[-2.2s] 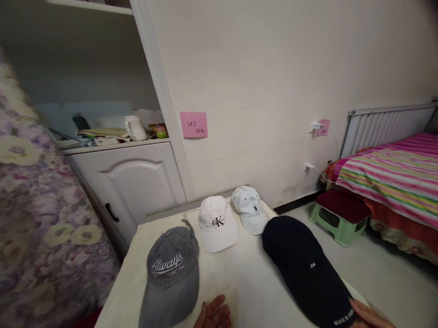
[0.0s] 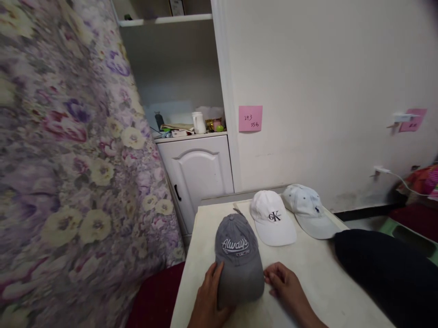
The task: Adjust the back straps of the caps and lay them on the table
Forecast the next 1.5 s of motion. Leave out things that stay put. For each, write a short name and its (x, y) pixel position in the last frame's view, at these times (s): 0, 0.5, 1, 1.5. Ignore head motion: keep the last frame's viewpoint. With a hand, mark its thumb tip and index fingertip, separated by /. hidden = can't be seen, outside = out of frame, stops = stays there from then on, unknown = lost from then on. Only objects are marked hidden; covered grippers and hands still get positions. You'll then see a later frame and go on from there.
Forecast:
gray cap with white lettering: (238, 258) (239, 257) (235, 244) (220, 237)
left hand: (224, 302)/(221, 264) (223, 302)/(222, 267) (219, 274)/(219, 258) (203, 270)/(201, 256)
right hand: (265, 273)/(267, 278) (264, 273)/(268, 276) (261, 257)/(257, 257) (230, 238)/(229, 237)

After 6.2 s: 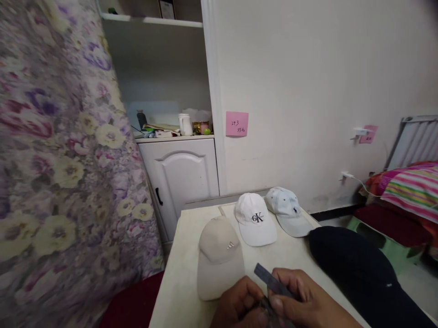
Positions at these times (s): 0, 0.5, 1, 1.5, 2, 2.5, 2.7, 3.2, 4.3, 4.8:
gray cap with white lettering: (271, 314) (272, 315) (269, 317) (270, 318) (271, 321) (270, 317) (270, 319) (272, 320) (276, 324) (274, 325)
right hand: (272, 304)/(273, 311) (270, 299)/(276, 304) (275, 270)/(273, 294) (287, 253)/(264, 276) (276, 278)/(282, 294) (271, 288)/(280, 306) (271, 289)/(282, 308) (270, 299)/(282, 314) (279, 308)/(280, 312) (278, 313)/(283, 318)

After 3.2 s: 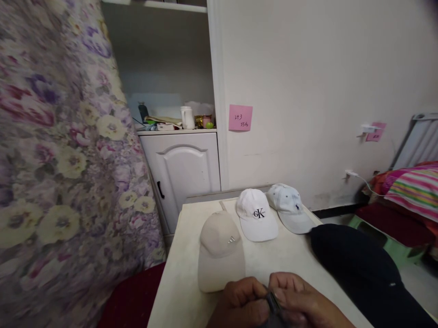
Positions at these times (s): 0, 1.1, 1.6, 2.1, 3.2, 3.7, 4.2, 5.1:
gray cap with white lettering: (275, 314) (279, 318) (277, 319) (277, 320) (277, 320) (273, 321) stops
left hand: (271, 308)/(266, 317) (277, 316)/(268, 322) (277, 317)/(269, 322) (276, 322)/(268, 322) (275, 317)/(269, 319) (272, 322)/(268, 322) (275, 319)/(268, 324) (270, 315)/(272, 319)
right hand: (273, 293)/(284, 309) (282, 303)/(283, 306) (281, 308)/(285, 312) (279, 310)/(286, 313) (282, 304)/(281, 308) (285, 321)/(285, 310) (281, 318)/(282, 310) (283, 310)/(279, 310)

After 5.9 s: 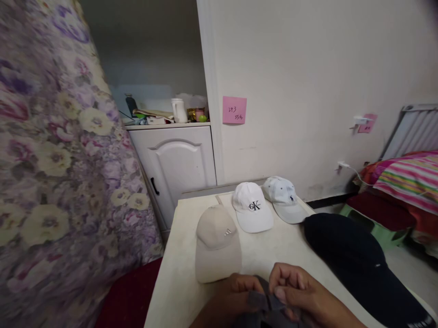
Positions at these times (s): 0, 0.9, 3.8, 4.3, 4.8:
gray cap with white lettering: (268, 312) (273, 319) (276, 299) (274, 302) (274, 306)
left hand: (264, 310)/(263, 306) (276, 304)/(259, 312) unknown
right hand: (274, 296)/(273, 298) (268, 307)/(273, 299) (275, 277)/(270, 280) (272, 277)/(269, 282) (275, 274)/(274, 283)

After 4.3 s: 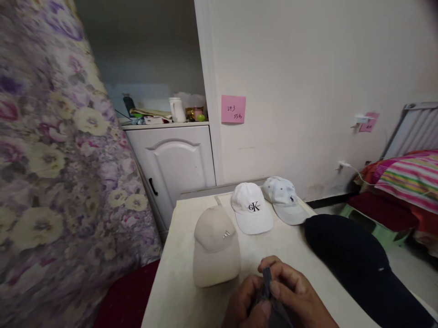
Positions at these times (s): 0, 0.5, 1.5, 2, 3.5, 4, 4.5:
gray cap with white lettering: (274, 312) (274, 315) (277, 315) (281, 319) (278, 327) stops
right hand: (271, 284)/(268, 289) (274, 281)/(273, 291) (276, 283)/(275, 291) (272, 301)/(279, 305) (280, 307)/(280, 308) (278, 300)/(279, 303) (279, 301)/(280, 302)

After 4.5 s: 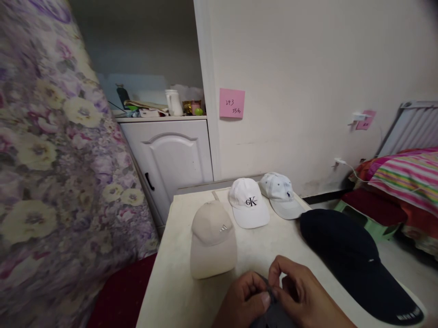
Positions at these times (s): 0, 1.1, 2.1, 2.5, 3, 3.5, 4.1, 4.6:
gray cap with white lettering: (273, 315) (275, 316) (269, 316) (268, 313) (268, 315) (266, 312) (269, 309) (267, 302)
left hand: (273, 299)/(265, 300) (271, 304)/(264, 300) (268, 299)/(262, 299) (267, 295)/(261, 296) (267, 302)/(262, 300) (268, 297)/(264, 298) (259, 293)/(260, 288) (264, 306)/(260, 315)
right hand: (274, 291)/(274, 292) (272, 288)/(275, 293) (272, 297)/(268, 302) (274, 298)/(269, 296) (278, 308)/(276, 305) (275, 315)/(272, 305) (270, 319)/(265, 301) (270, 316)/(267, 306)

